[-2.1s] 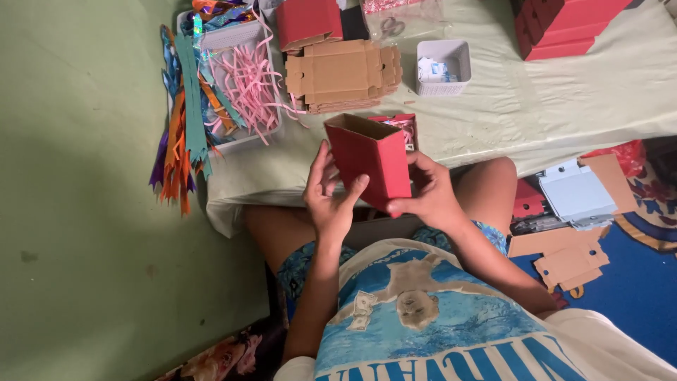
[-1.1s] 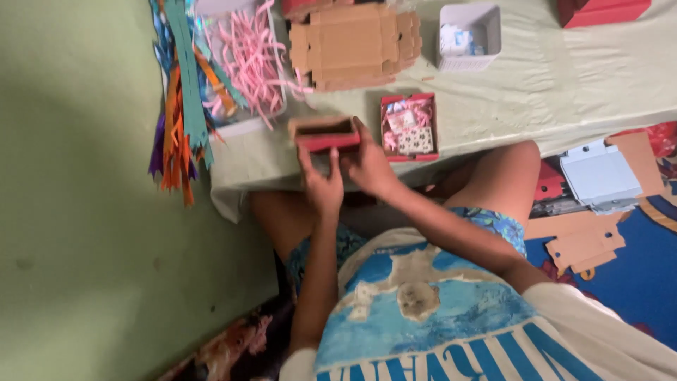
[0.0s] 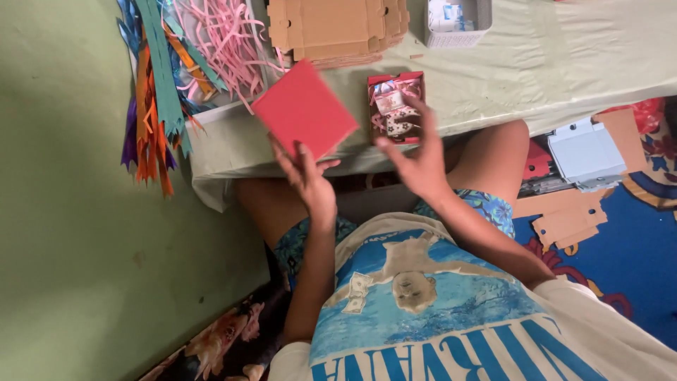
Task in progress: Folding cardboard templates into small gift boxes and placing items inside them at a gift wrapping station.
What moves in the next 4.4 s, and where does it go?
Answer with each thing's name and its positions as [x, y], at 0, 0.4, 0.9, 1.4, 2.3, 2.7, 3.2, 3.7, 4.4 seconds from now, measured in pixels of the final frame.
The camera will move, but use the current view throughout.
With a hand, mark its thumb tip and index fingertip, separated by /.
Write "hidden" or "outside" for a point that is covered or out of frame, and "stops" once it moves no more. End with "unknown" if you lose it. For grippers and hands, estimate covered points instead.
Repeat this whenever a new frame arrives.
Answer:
red cardboard box sleeve: [305, 111] [342, 99] [342, 99] [336, 102] stops
red box tray filled with gifts: [397, 107] [397, 107] [397, 107] [424, 89] [406, 106] [406, 105] [406, 103] [407, 101] [409, 108]
left hand: [300, 145]/[271, 135] [344, 150]/[305, 145] [326, 113]/[291, 93] [316, 114]/[299, 105] [318, 115]/[301, 106] [315, 116]/[302, 106] stops
right hand: [380, 140]/[411, 93] [405, 153]/[460, 126] [411, 168]/[445, 83] [406, 130]/[460, 71] [420, 138]/[425, 65] [421, 139]/[423, 58] [422, 136]/[423, 51] [423, 132]/[423, 46] [417, 146]/[410, 81]

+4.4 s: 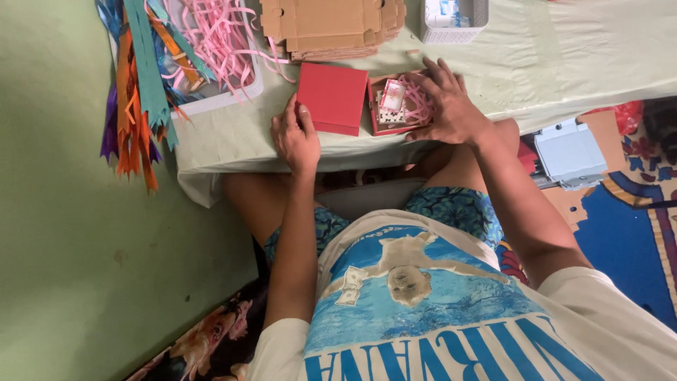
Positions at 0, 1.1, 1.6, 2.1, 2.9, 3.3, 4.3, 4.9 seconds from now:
right hand: [410, 142]/[405, 75] [412, 137]/[412, 79] [443, 101]/[452, 79] unknown

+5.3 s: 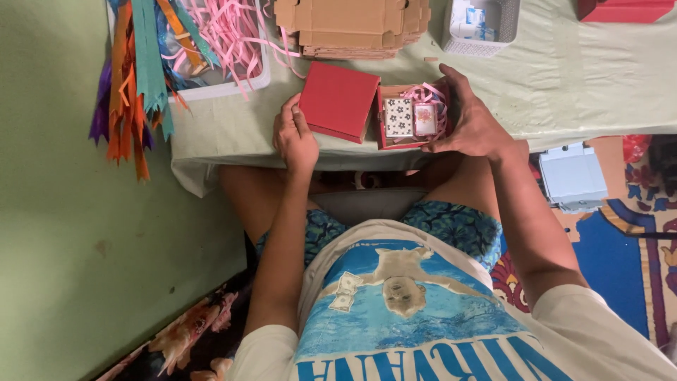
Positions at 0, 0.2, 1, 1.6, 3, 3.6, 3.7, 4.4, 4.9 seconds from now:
red cardboard box sleeve: [338, 102] [339, 102] [339, 103] [336, 95] [338, 94] [336, 92] [335, 93] [342, 96] [371, 95]
red box tray filled with gifts: [413, 115] [416, 116] [417, 115] [406, 101] [402, 100] [395, 96] [393, 95] [398, 96] hidden
left hand: [293, 110]/[297, 96] [293, 109]/[298, 96] [294, 108]/[298, 95] [296, 108]/[297, 96] [317, 106]/[300, 98] [322, 107]/[301, 99] [324, 107]/[301, 100] [328, 96]/[304, 73] [367, 108]/[330, 79]
right hand: [428, 150]/[443, 67] [433, 149]/[443, 62] [440, 147]/[440, 56] [413, 133]/[441, 43] [380, 137]/[411, 65] [371, 128]/[412, 59] [370, 128]/[415, 53] [411, 101]/[435, 57] [390, 102]/[424, 63]

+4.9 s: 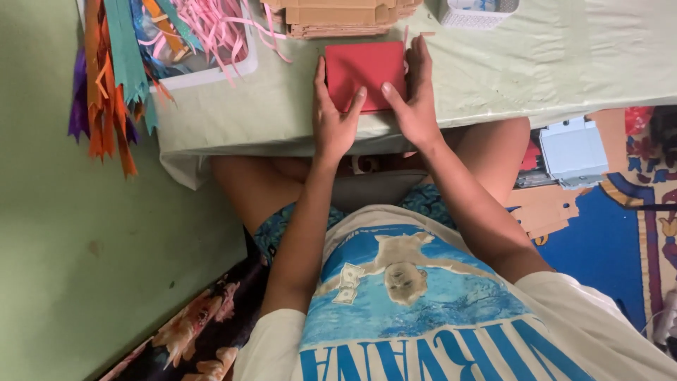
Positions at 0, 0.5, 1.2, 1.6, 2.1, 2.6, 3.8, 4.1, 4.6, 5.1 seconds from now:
red cardboard box sleeve: [365, 76] [366, 77] [365, 78] [365, 80] [364, 78] [365, 78] [374, 80] [375, 79] [376, 81] [374, 87]
left hand: [361, 90]/[321, 61] [356, 92]/[336, 61] [356, 93]/[336, 62] [357, 94]/[336, 62] [357, 94]/[337, 62] [358, 93]/[336, 62] [388, 122]/[359, 48] [390, 122]/[358, 48] [390, 119]/[356, 49] [389, 121]/[356, 57]
right hand: [385, 83]/[421, 39] [408, 56]/[408, 27] [406, 78]/[422, 46] [407, 62]/[414, 34] [409, 67]/[418, 47] [408, 71]/[417, 51] [408, 72]/[414, 58] [404, 86]/[415, 53] [396, 72]/[402, 64] [400, 80]/[399, 83]

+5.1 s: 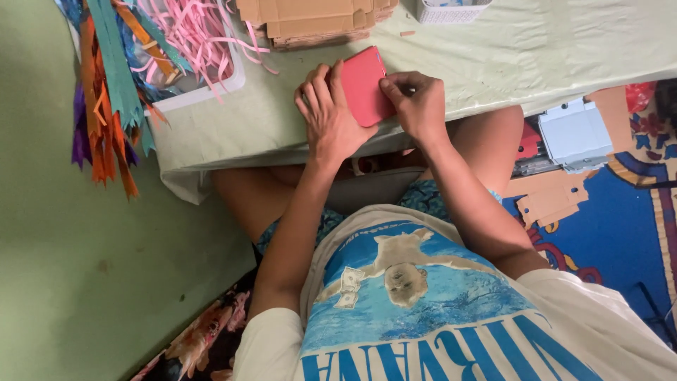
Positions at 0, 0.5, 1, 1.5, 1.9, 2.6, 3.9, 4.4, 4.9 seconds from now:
red cardboard box sleeve: [360, 89] [367, 92] [367, 92] [373, 99] [358, 95] [355, 92] [355, 88] [340, 76] [341, 79]
left hand: [379, 121]/[339, 61] [383, 124]/[348, 63] [381, 129]/[351, 62] [384, 135]/[361, 63] [369, 141]/[346, 64] [369, 131]/[340, 58] [355, 91]/[300, 60] [299, 81]/[284, 56] [323, 91]/[295, 59]
right hand: [384, 80]/[384, 83] [393, 70]/[398, 41] [389, 65]/[387, 52] [398, 79]/[391, 67] [396, 76]/[387, 59] [388, 78]/[390, 49] [373, 97]/[414, 32] [352, 98]/[381, 40] [346, 116]/[383, 43]

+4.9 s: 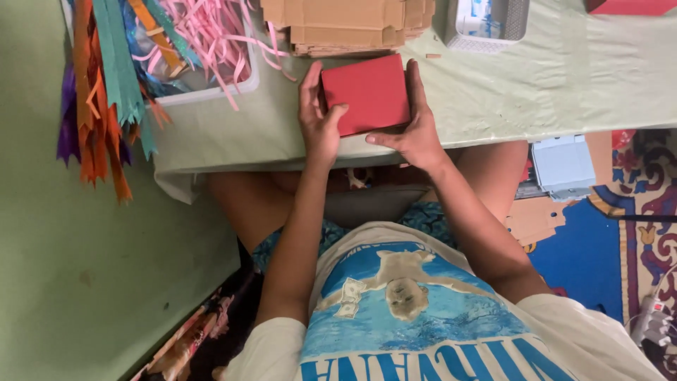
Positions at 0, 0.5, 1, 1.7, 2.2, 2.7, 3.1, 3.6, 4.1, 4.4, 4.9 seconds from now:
red cardboard box sleeve: [365, 94] [379, 93] [387, 92] [372, 95] [370, 76] [377, 70] [365, 76] [380, 75] [367, 82] [371, 83] [363, 67]
left hand: [344, 104]/[317, 67] [365, 114]/[322, 65] [389, 126]/[344, 74] [365, 111]/[325, 89] [368, 114]/[325, 86] [368, 120]/[330, 86] [343, 107]/[312, 70] [361, 91]/[337, 58] [344, 118]/[326, 98] [347, 119]/[328, 97] [357, 119]/[326, 89]
right hand: [367, 134]/[414, 63] [387, 119]/[414, 69] [391, 108]/[421, 68] [372, 128]/[415, 85] [373, 112]/[415, 70] [375, 107]/[424, 66] [379, 110]/[401, 79] [396, 102]/[410, 72] [386, 116]/[404, 85] [377, 126]/[400, 88] [373, 118]/[400, 73]

